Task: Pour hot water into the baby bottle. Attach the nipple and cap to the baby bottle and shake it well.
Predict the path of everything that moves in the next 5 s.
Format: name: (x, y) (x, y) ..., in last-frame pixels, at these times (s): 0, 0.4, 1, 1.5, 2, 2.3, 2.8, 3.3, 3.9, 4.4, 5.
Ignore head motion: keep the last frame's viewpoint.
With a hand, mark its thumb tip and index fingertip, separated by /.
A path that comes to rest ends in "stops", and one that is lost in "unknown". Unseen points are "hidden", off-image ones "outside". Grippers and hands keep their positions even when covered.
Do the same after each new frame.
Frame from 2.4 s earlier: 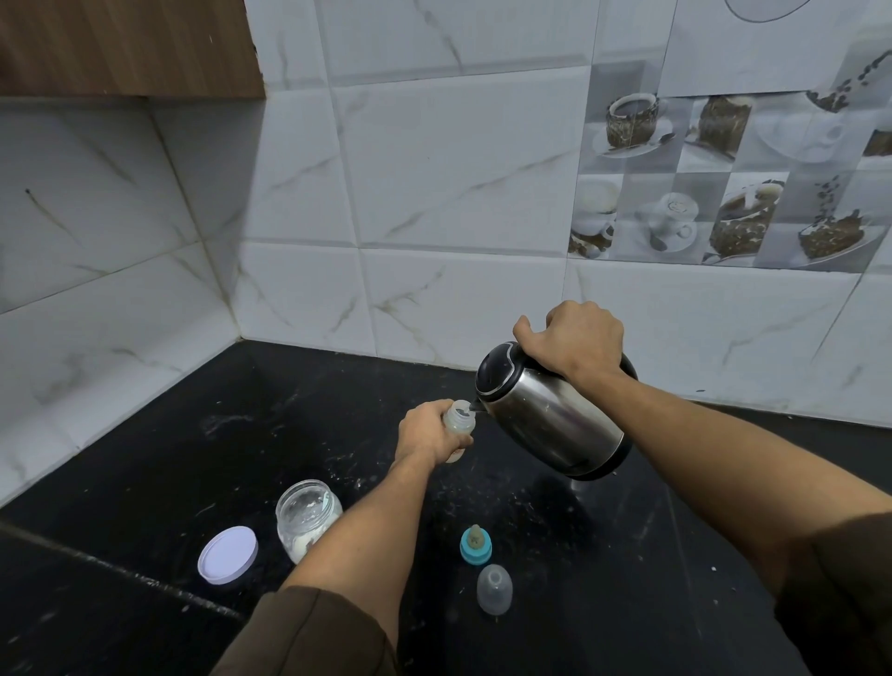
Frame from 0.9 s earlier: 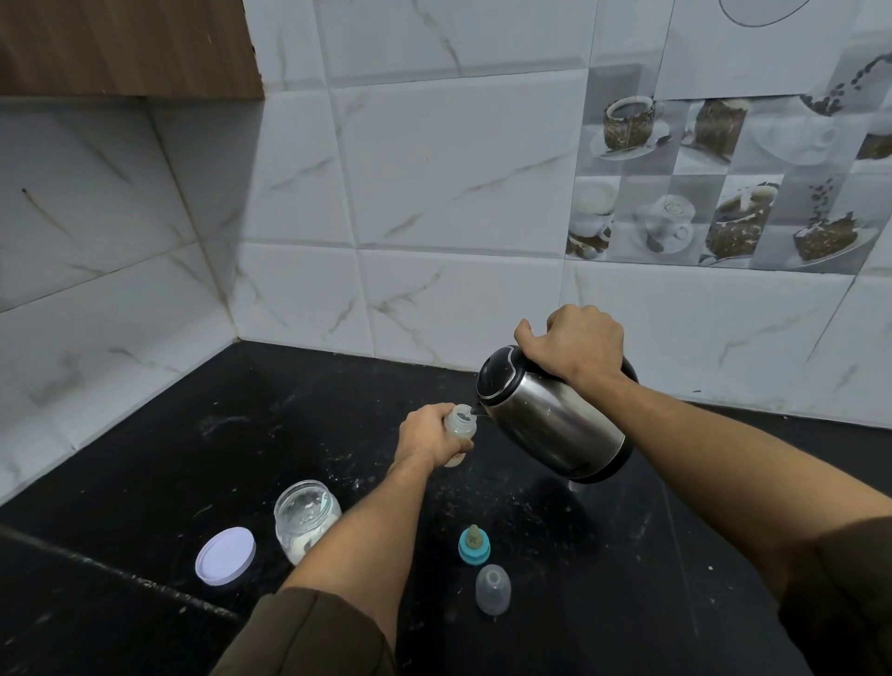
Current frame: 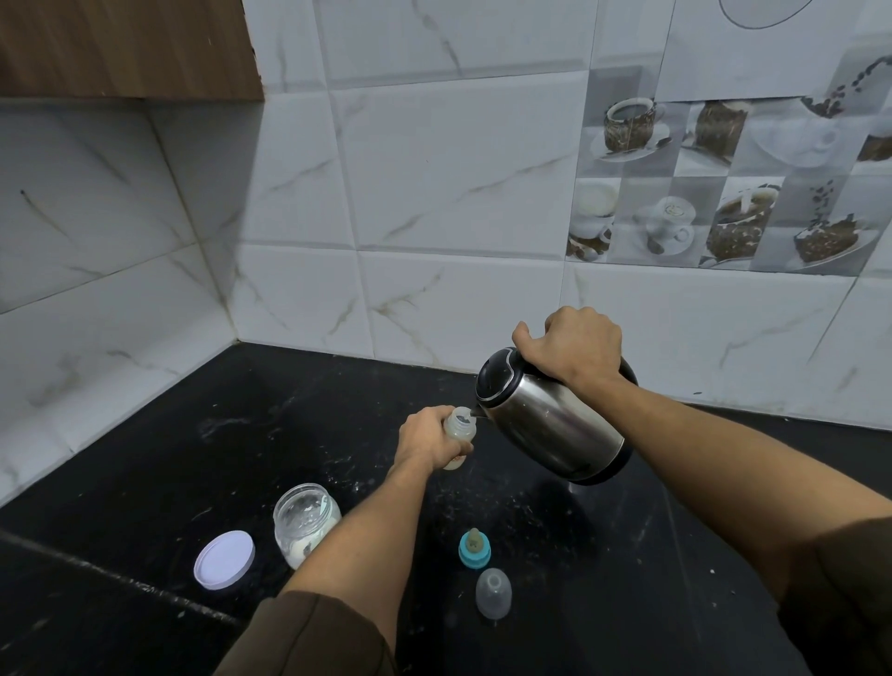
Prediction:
steel electric kettle: (555, 417) (554, 416) (539, 416) (533, 430) stops
clear baby bottle: (459, 435) (457, 435) (464, 427) (456, 438) (447, 442) (419, 452) (401, 487) (400, 499) (397, 504) (398, 506) (398, 511)
bottle nipple with teal ring: (474, 548) (474, 548) (474, 548) (474, 548) (474, 548) (474, 548) (475, 548) (451, 513) (389, 470) (391, 482) (392, 485)
left hand: (472, 448)/(462, 415) (471, 447)/(461, 415) (479, 437)/(467, 409) (470, 445)/(451, 417) (462, 446)/(439, 424) (433, 458)/(408, 435) (416, 491)/(393, 473) (415, 505)/(394, 481) (408, 516)/(392, 494) stops
right hand: (523, 324)/(557, 355) (521, 323)/(555, 354) (561, 337)/(580, 368) (575, 368)/(591, 394) (564, 353)/(574, 348) (459, 414)/(464, 417) (464, 548)/(470, 516) (444, 511)/(449, 496) (393, 486)/(380, 459) (393, 494)/(386, 475) (374, 496)/(389, 465)

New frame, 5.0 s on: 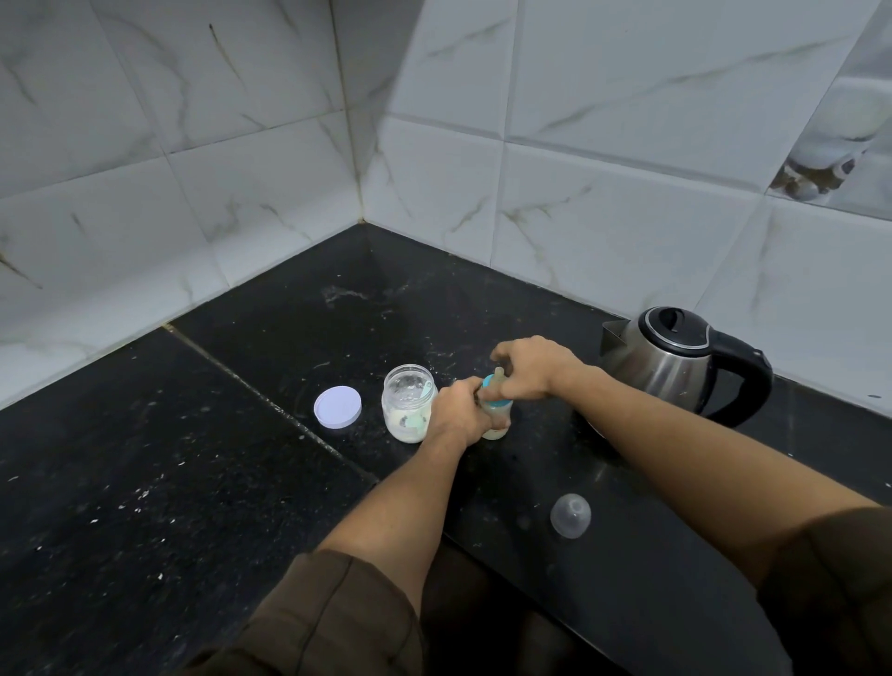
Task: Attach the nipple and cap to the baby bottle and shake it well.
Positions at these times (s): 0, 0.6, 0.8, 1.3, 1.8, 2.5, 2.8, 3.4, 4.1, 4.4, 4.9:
clear dome bottle cap: (570, 516) (570, 516) (570, 516) (570, 516) (570, 516) (570, 516) (570, 516) (564, 468) (508, 374) (505, 380) (503, 384)
left hand: (507, 423)/(493, 402) (506, 423)/(493, 402) (506, 422)/(496, 403) (506, 424)/(497, 403) (508, 420)/(498, 404) (506, 415)/(497, 400) (523, 427)/(494, 384) (526, 424)/(498, 383) (515, 417)/(498, 396) stops
right hand: (480, 395)/(496, 372) (494, 401)/(493, 376) (478, 385)/(518, 379) (488, 400)/(507, 376) (493, 404)/(497, 375) (489, 393)/(515, 377) (545, 457)/(565, 438) (556, 476)/(574, 453) (502, 383)/(513, 369) (501, 392)/(511, 373) (502, 395)/(513, 371)

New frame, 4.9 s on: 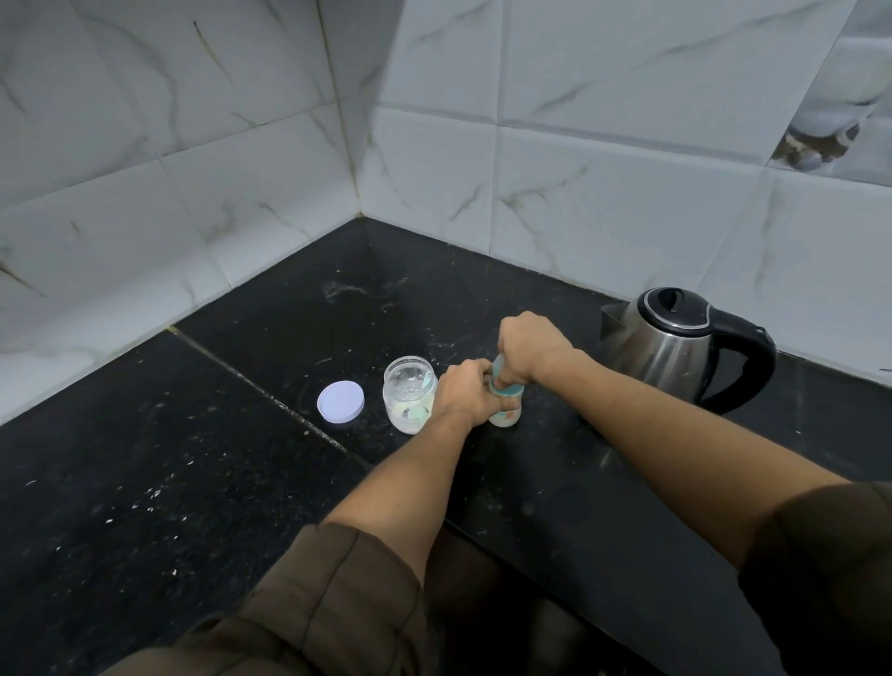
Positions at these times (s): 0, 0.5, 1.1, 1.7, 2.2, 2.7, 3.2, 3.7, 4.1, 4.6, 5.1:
clear baby bottle: (505, 407) (509, 379) (525, 272) (525, 208) (503, 220) (500, 244) (492, 249) (479, 253) (459, 252) (463, 242) (504, 206)
bottle nipple with teal ring: (506, 385) (509, 352) (540, 226) (564, 169) (536, 171) (520, 187) (509, 189) (503, 199) (481, 196) (489, 189) (547, 168)
clear dome bottle cap: (503, 371) (510, 331) (551, 201) (586, 151) (553, 149) (531, 161) (518, 164) (512, 176) (488, 176) (498, 167) (567, 154)
left hand: (516, 406)/(501, 388) (526, 370)/(503, 355) (468, 256)/(456, 246) (422, 264)/(421, 250) (436, 259)/(433, 244) (437, 259)/(433, 241) (445, 260)/(442, 245) (435, 258)/(431, 244) (417, 261)/(420, 249) (417, 258)/(421, 246) (430, 251)/(434, 241)
right hand: (502, 382)/(513, 358) (515, 398)/(536, 303) (507, 257)/(561, 175) (524, 185)/(586, 143) (499, 200)/(541, 150) (497, 215)/(536, 152) (494, 210)/(526, 158) (478, 215)/(518, 171) (455, 211)/(500, 173) (471, 191)/(520, 164) (518, 168)/(557, 154)

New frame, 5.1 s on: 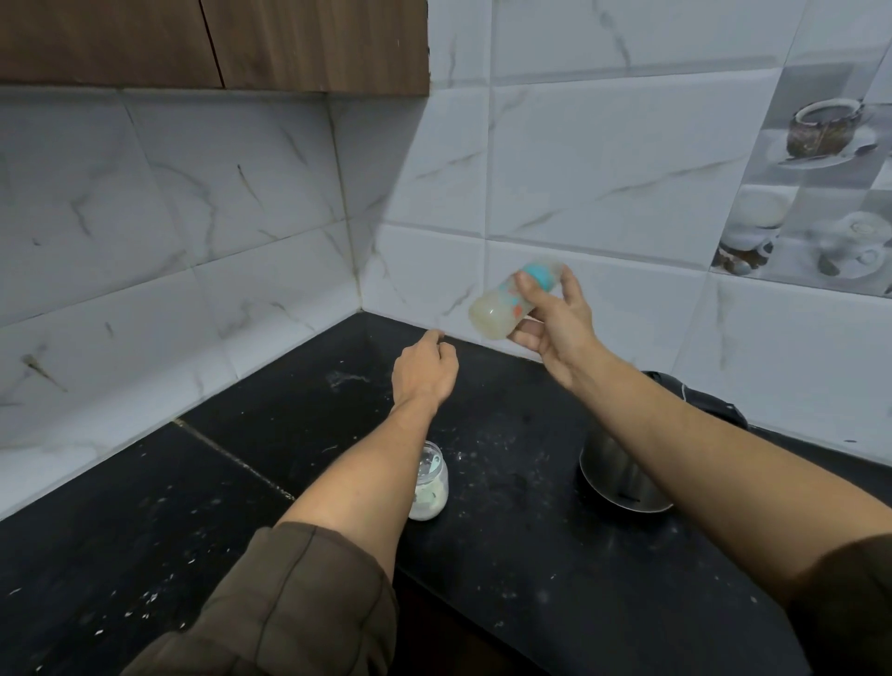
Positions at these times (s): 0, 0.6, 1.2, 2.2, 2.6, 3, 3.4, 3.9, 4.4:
clear baby bottle: (503, 308) (507, 296) (480, 327) (475, 327) (482, 303) (494, 288) (513, 279) (505, 283) (498, 293)
bottle nipple with teal ring: (537, 279) (545, 275) (498, 282) (490, 278) (513, 269) (534, 266) (556, 269) (547, 267) (536, 272)
clear dome bottle cap: (552, 269) (560, 269) (507, 267) (497, 261) (526, 258) (549, 257) (572, 269) (562, 264) (551, 266)
left hand: (440, 345)/(441, 336) (434, 344)/(434, 332) (433, 343)/(433, 333) (438, 338)/(438, 335) (437, 337)/(437, 332) (432, 336)/(431, 324) stops
right hand: (515, 280)/(542, 267) (518, 271)/(532, 265) (484, 293)/(499, 267) (478, 292)/(494, 258) (493, 271)/(513, 259) (511, 261)/(526, 258) (531, 255)/(544, 261) (513, 262)/(532, 261) (514, 266)/(533, 263)

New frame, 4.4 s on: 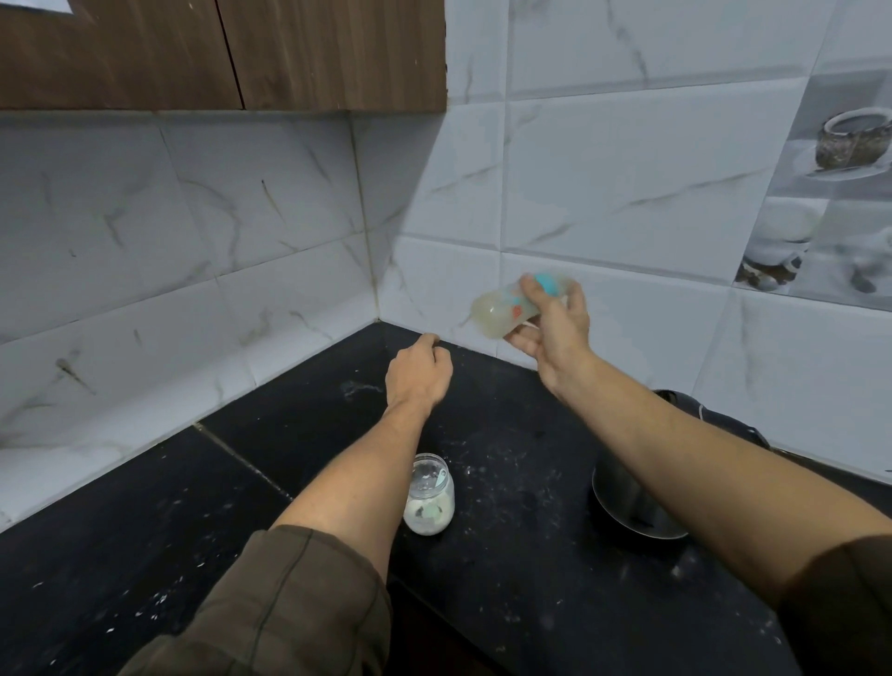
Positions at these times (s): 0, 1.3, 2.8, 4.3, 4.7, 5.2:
clear baby bottle: (506, 308) (510, 294) (502, 307) (491, 298) (506, 289) (492, 308)
bottle nipple with teal ring: (545, 287) (553, 282) (542, 285) (530, 270) (550, 272) (529, 282)
clear dome bottle cap: (560, 282) (568, 280) (557, 279) (543, 261) (563, 267) (541, 273)
right hand: (521, 281)/(543, 278) (524, 274)/(535, 277) (520, 278)/(526, 279) (501, 270)/(514, 263) (517, 266)/(521, 267) (509, 276)/(513, 278)

